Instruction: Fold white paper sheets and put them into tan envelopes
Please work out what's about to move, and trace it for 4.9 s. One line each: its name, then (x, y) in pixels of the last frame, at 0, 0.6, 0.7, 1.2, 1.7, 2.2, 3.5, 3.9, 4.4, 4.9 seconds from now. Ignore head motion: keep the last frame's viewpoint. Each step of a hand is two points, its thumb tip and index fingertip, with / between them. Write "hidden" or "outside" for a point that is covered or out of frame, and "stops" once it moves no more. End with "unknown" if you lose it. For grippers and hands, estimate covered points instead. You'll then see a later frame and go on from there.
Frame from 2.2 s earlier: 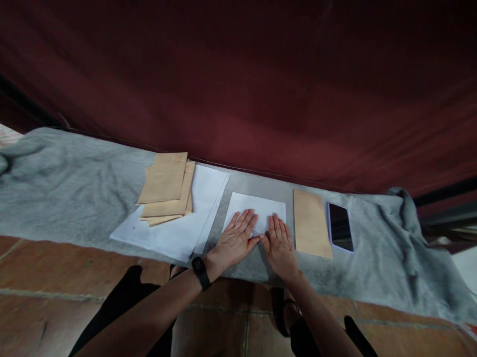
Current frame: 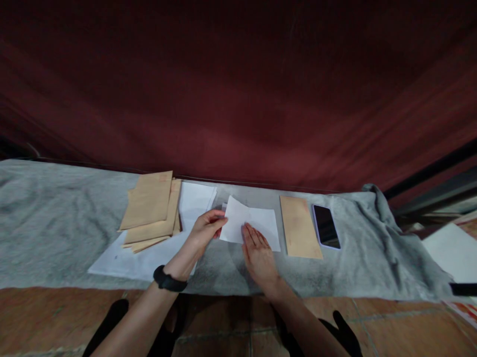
folded white paper sheet: (250, 224) (255, 214) (254, 217) (248, 228) stops
left hand: (228, 217)/(225, 216) (237, 227)/(236, 216) (235, 227)/(231, 212) (226, 225)/(219, 201) (243, 232)/(245, 218) (245, 235)/(249, 219) (246, 236)/(249, 220) (242, 232)/(238, 215) (242, 229)/(240, 213) (244, 227)/(246, 213)
right hand: (246, 243)/(243, 226) (274, 220)/(269, 212) (273, 222)/(271, 215) (272, 236)/(278, 221) (268, 237)/(272, 223) (248, 228)/(250, 216) (250, 236)/(251, 222) (254, 239)/(261, 221) (260, 230)/(265, 218) (248, 224)/(250, 212)

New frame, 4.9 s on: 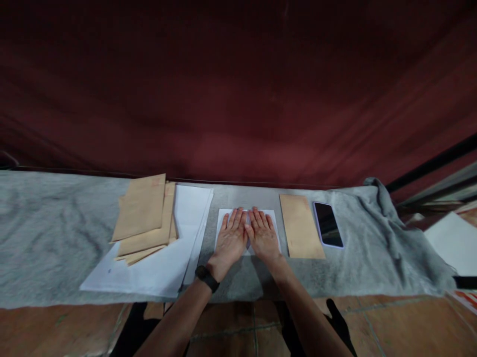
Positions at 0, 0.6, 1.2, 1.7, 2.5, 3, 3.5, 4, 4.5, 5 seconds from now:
left hand: (244, 230)/(245, 215) (238, 230)/(232, 213) (236, 235)/(225, 217) (253, 262)/(252, 238) (239, 257)/(231, 233) (233, 256)/(222, 231) (246, 260)/(248, 237) (244, 255)/(234, 231) (246, 239)/(247, 222) (244, 227)/(247, 212)
right hand: (247, 226)/(249, 213) (254, 232)/(264, 214) (257, 240)/(268, 221) (253, 251)/(255, 230) (256, 264)/(264, 239) (259, 265)/(269, 239) (248, 264)/(254, 239) (255, 262)/(267, 237) (251, 241)/(253, 225) (247, 225)/(249, 213)

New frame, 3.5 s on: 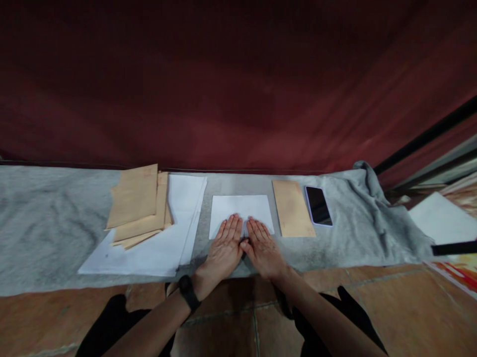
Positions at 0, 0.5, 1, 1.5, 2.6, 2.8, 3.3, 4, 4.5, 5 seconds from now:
folded white paper sheet: (241, 216) (240, 216) (241, 215) (240, 214) (241, 216) (240, 215) (241, 215) (241, 214) (242, 206) (225, 227)
left hand: (240, 242)/(242, 221) (238, 237)/(228, 216) (240, 222)/(241, 207) (238, 212)/(241, 198) (237, 233)/(241, 215) (237, 234)/(235, 215) (220, 220)/(214, 207) (221, 217)/(216, 205) (215, 202)/(221, 202) unknown
right hand: (242, 245)/(247, 221) (249, 243)/(260, 220) (244, 223)/(246, 209) (241, 210)/(242, 199) (241, 236)/(242, 217) (245, 237)/(250, 218) (250, 238)/(262, 215) (245, 239)/(253, 218) (255, 221)/(245, 210) (258, 227)/(243, 219)

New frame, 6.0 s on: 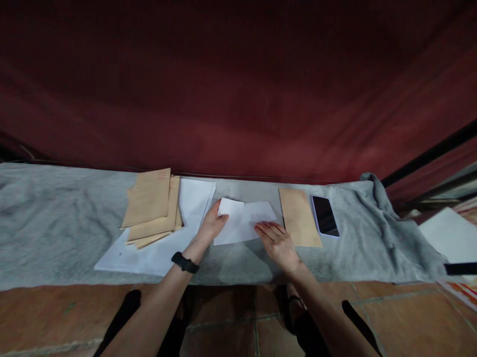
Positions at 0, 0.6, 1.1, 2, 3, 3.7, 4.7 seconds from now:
left hand: (228, 217)/(227, 201) (225, 220)/(228, 203) (224, 220)/(229, 204) (246, 259)/(247, 235) (243, 255)/(227, 230) (245, 238)/(246, 219) (194, 216)/(195, 204)
right hand: (265, 236)/(252, 229) (263, 243)/(255, 235) (262, 245)/(254, 239) (249, 256)/(252, 232) (257, 254)/(273, 232) (249, 241)/(254, 222) (246, 242)/(253, 222)

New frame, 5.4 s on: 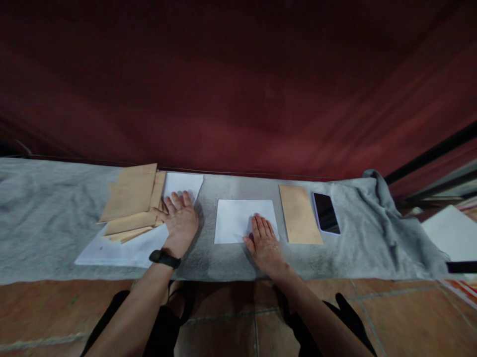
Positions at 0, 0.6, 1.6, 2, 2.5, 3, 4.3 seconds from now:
left hand: (193, 207)/(186, 194) (250, 235)/(242, 213) (234, 227)/(218, 211) (240, 228)/(241, 211) (245, 226)/(247, 209) (240, 221)/(234, 205) (244, 220)/(247, 206)
right hand: (245, 238)/(252, 219) (251, 235)/(251, 215) (256, 235)/(272, 217) (253, 230)/(260, 213) (248, 224)/(251, 209) (253, 223)/(262, 208) (246, 217)/(248, 205)

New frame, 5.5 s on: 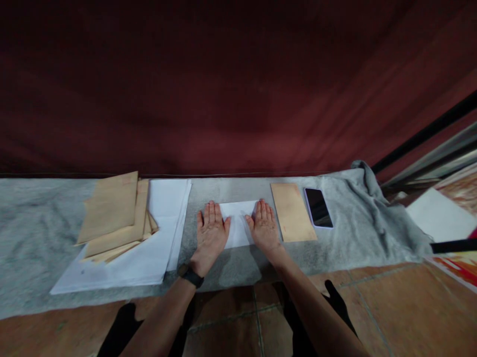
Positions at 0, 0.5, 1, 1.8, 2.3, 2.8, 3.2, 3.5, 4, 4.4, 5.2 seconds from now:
left hand: (227, 219)/(216, 205) (225, 220)/(209, 207) (237, 233)/(236, 216) (228, 229)/(218, 213) (220, 229)/(210, 214) (236, 246)/(238, 224) (234, 242)/(229, 223) (227, 236)/(218, 219) (236, 226)/(232, 210) (238, 224)/(241, 209) (234, 219)/(228, 204)
right hand: (247, 218)/(259, 203) (249, 219)/(262, 204) (243, 227)/(246, 210) (247, 228)/(257, 210) (249, 230)/(261, 211) (243, 241)/(243, 221) (243, 241)/(250, 220) (249, 237)/(258, 218) (249, 222)/(254, 208) (241, 219)/(242, 207) (245, 215)/(252, 202)

